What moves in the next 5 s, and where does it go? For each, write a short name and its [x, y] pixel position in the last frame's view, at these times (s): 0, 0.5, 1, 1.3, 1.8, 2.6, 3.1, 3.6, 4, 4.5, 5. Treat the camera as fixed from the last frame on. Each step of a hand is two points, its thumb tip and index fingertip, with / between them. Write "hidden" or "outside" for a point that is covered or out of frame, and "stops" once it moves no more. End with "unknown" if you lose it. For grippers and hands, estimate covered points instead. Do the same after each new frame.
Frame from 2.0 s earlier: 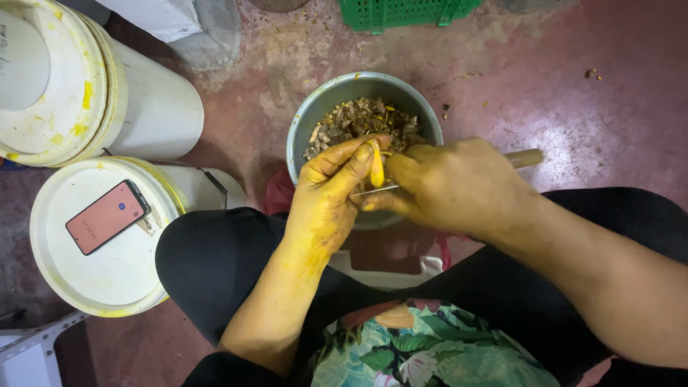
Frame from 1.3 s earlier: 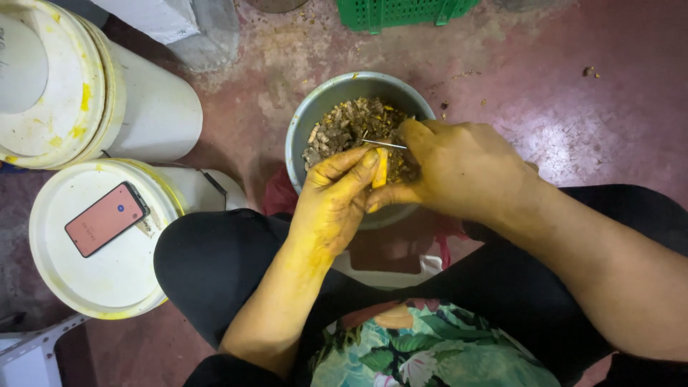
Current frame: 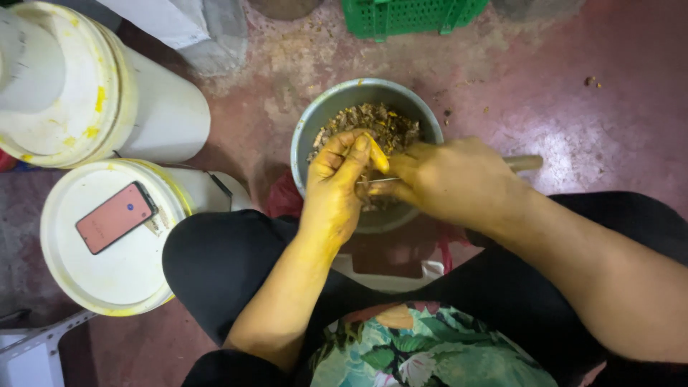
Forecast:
knife with wooden handle: [446, 172] [507, 167] [508, 157] [498, 164] [444, 158] [420, 92] [402, 77] [390, 91] [394, 97] [412, 85] [412, 88]
left hand: [362, 143]/[369, 138] [352, 144]/[337, 127] [357, 113]/[348, 110] [378, 172]/[381, 164] [405, 147]/[403, 140] [380, 72]/[385, 48] [378, 72]/[378, 59] [372, 78]/[375, 65] [376, 75]/[376, 62] [368, 66]/[362, 73] [371, 73]/[365, 85]
right hand: [379, 193]/[395, 164] [417, 188]/[451, 173] [413, 172]/[449, 158] [411, 185]/[437, 167] [413, 187]/[434, 154] [395, 120]/[424, 91] [378, 110]/[414, 89] [375, 114]/[407, 95] [379, 116]/[404, 95] [377, 122]/[403, 77] [384, 103]/[410, 93]

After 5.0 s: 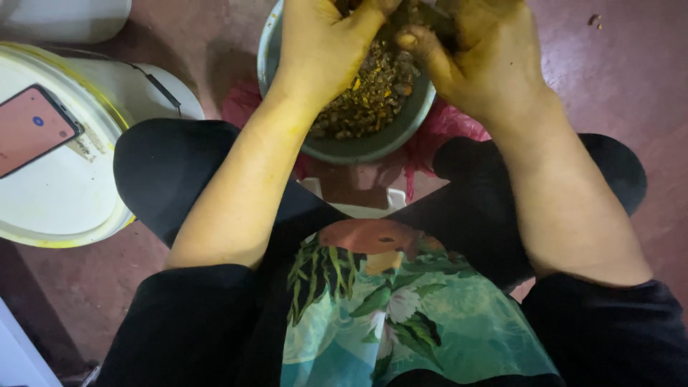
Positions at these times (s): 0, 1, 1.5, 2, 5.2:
knife with wooden handle: [439, 19] [420, 20] [415, 28] [427, 43] hidden
brown knobby turmeric root: [400, 19] [396, 36] [391, 38] [395, 26] hidden
left hand: outside/[381, 6] [389, 13]/[390, 27] [386, 9]/[372, 27] [391, 1]/[389, 27] [391, 2]/[374, 30]
right hand: [398, 34]/[433, 25] [388, 68]/[425, 27] [386, 63]/[413, 23] [385, 66]/[429, 40] unknown

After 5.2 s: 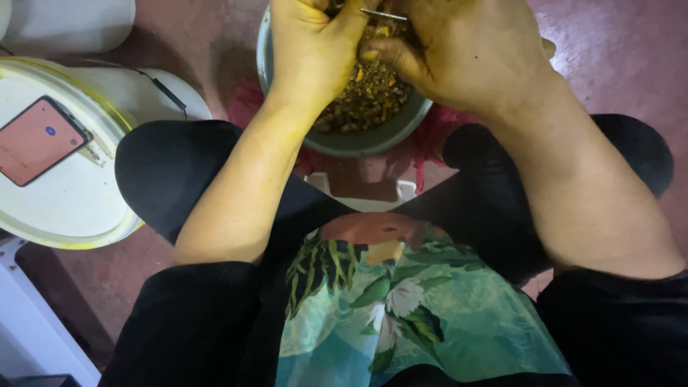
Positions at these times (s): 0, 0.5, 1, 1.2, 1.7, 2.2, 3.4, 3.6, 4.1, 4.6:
knife with wooden handle: hidden hidden hidden outside outside outside [507, 65] [453, 77] [427, 5] [405, 19]
brown knobby turmeric root: hidden hidden outside outside outside outside [484, 1] outside [367, 9] [379, 29]
left hand: outside/[360, 15] outside/[362, 4] outside outside [425, 56]/[424, 21] [327, 124]/[323, 93] [452, 27]/outside outside outside outside

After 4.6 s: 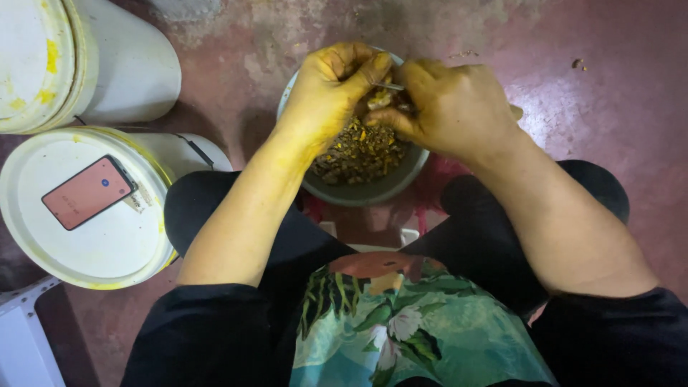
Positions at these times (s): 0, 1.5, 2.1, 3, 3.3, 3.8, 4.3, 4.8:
knife with wooden handle: [400, 88] [406, 67] [399, 72] [437, 87] [419, 63] [416, 67] [415, 61] [414, 56]
brown knobby turmeric root: [381, 95] [389, 79] [382, 81] [401, 42] [407, 37] [417, 52] [430, 45] [417, 46]
left hand: [388, 61]/[387, 67] [385, 46]/[383, 44] [381, 48]/[382, 53] [384, 64]/[391, 36] [398, 66]/[399, 36] [406, 76]/[413, 37] [417, 87]/[428, 49] [406, 72]/[419, 47]
right hand: [369, 121]/[407, 82] [373, 106]/[419, 76] [370, 102]/[411, 82] [415, 61]/[402, 57] [419, 64]/[409, 24] [411, 77]/[426, 2] [427, 49]/[425, 6] [416, 68]/[423, 7]

